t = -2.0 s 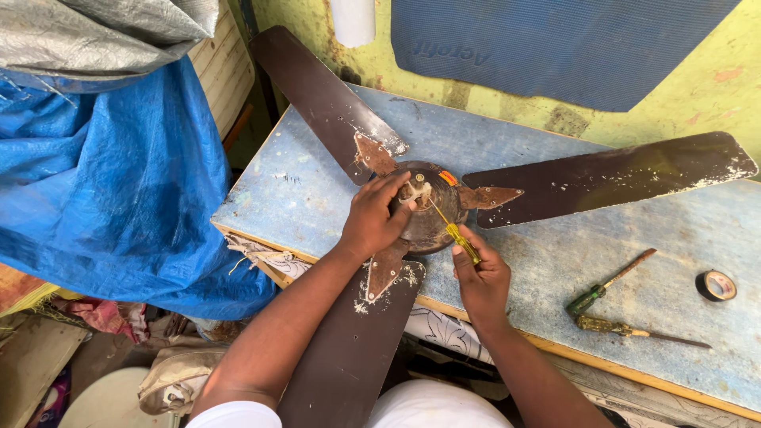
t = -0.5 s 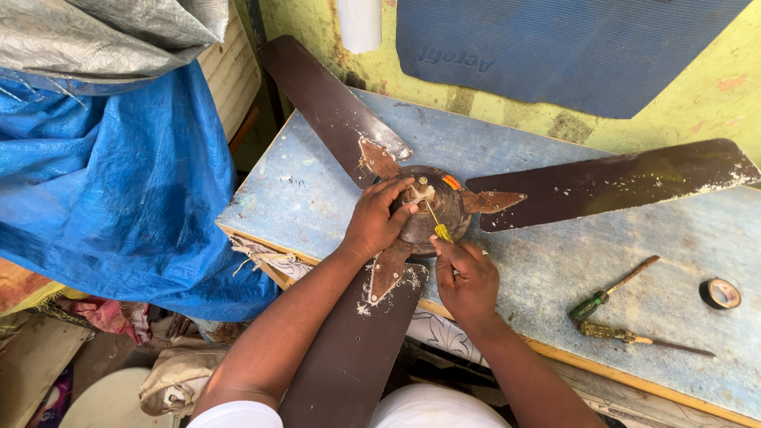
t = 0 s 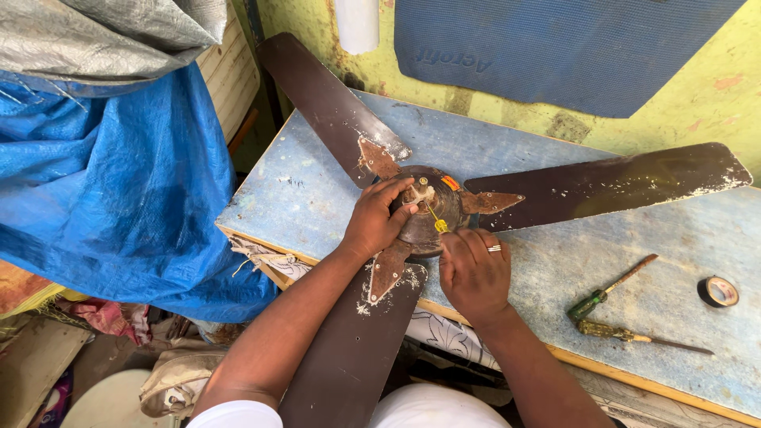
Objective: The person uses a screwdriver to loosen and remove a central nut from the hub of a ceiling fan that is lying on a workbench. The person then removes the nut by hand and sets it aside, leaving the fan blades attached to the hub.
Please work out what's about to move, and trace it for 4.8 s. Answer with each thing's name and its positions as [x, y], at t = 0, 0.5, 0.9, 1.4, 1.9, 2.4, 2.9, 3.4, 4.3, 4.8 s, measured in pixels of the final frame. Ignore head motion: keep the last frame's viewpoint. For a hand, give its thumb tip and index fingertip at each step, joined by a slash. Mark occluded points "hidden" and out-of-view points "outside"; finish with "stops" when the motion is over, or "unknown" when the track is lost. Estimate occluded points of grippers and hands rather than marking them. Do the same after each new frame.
right hand: [446, 245]/[445, 233] [438, 249]/[453, 231] [461, 235]/[457, 223] [450, 247]/[447, 227] [449, 248]/[448, 228] [446, 248]/[447, 228] [439, 252]/[432, 236] [444, 247]/[446, 234] [444, 246]/[442, 232] [442, 256]/[432, 242]

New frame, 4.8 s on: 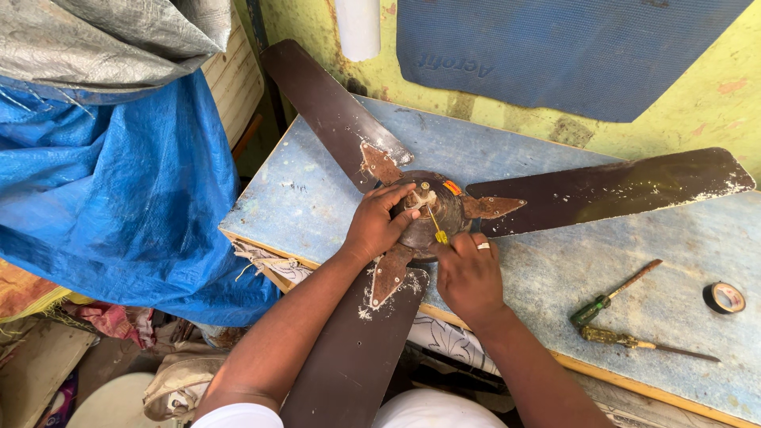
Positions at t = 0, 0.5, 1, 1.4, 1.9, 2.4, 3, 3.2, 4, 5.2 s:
right hand: [444, 259]/[434, 245] [438, 245]/[442, 226] [442, 246]/[446, 228] [445, 254]/[435, 239] [445, 243]/[454, 230] [435, 247]/[446, 237] [451, 248]/[448, 239] [459, 249]/[448, 234] [440, 250]/[444, 232] [439, 251]/[442, 233]

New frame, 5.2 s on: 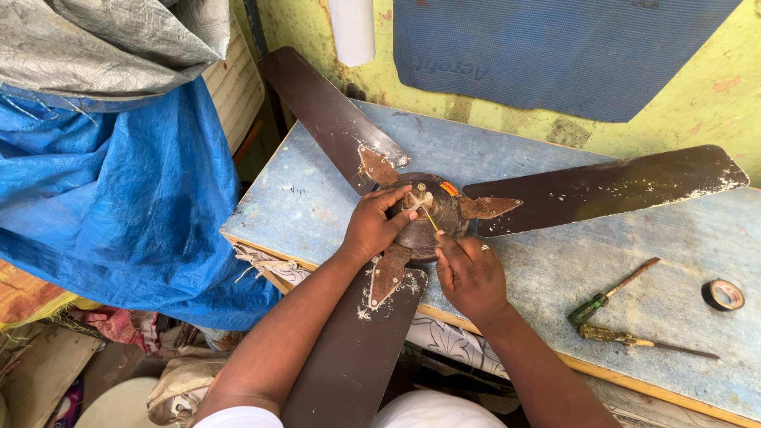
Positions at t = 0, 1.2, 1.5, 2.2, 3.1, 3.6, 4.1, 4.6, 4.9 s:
yellow-handled screwdriver: [439, 234] [440, 225] [432, 230] [425, 240] [437, 240] stops
left hand: [416, 216]/[409, 187] [416, 213]/[409, 184] [416, 217]/[409, 191] [417, 224]/[425, 215] [415, 213]/[412, 185] stops
right hand: [439, 252]/[441, 234] [450, 253]/[455, 244] [441, 257]/[441, 245] [414, 271]/[426, 241] [426, 260]/[437, 245] [426, 259]/[435, 243] [426, 258]/[434, 242] [431, 251]/[434, 238] [431, 253]/[436, 239]

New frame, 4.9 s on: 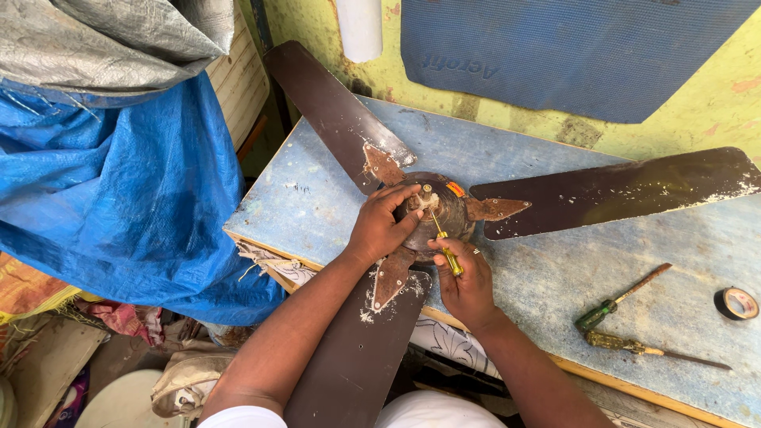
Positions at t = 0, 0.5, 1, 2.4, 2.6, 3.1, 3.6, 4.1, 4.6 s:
yellow-handled screwdriver: [444, 240] [445, 240] [447, 240] [459, 310] [459, 289] [485, 271] [457, 243] stops
right hand: [435, 257]/[440, 243] [435, 256]/[439, 242] [437, 250]/[439, 237] [436, 274]/[449, 267] [443, 305]/[457, 278] [482, 288]/[481, 267] [456, 257]/[457, 237] [458, 254]/[463, 239] [450, 258]/[455, 244]

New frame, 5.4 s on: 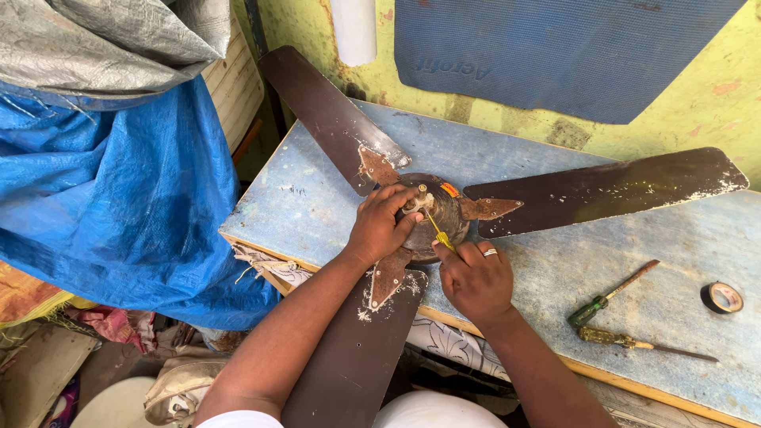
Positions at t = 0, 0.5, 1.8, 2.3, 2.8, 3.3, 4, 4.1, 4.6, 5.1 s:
left hand: [420, 217]/[415, 190] [420, 218]/[417, 191] [420, 217]/[415, 192] [418, 216]/[414, 190] [419, 218]/[414, 192] [417, 217]/[411, 179] [423, 234]/[431, 228] [425, 233]/[430, 228] [426, 241]/[440, 227] [429, 238]/[432, 227]
right hand: [449, 258]/[437, 244] [437, 251]/[435, 242] [434, 250]/[437, 236] [447, 257]/[437, 242] [440, 255]/[435, 231] [429, 260]/[421, 243] [423, 263]/[443, 241] [428, 264]/[448, 238] [441, 265]/[431, 250] [420, 276]/[428, 256]

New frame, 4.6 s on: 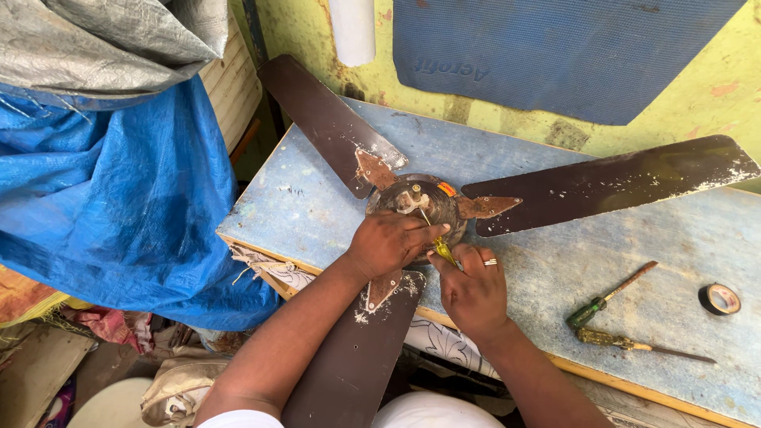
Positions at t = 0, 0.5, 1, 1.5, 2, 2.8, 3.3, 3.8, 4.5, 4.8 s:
yellow-handled screwdriver: [440, 246] [432, 243] [437, 246] [443, 245] [448, 242] [512, 255] stops
left hand: [427, 244]/[442, 229] [430, 240]/[434, 229] [433, 246]/[431, 236] [434, 248]/[448, 230] [435, 242]/[448, 220] [409, 219]/[413, 190] stops
right hand: [443, 267]/[433, 253] [421, 278]/[429, 258] [433, 272]/[449, 241] [437, 266]/[435, 256] [448, 263]/[458, 239] [421, 211]/[429, 207] [425, 211]/[426, 207] [424, 210]/[432, 205] stops

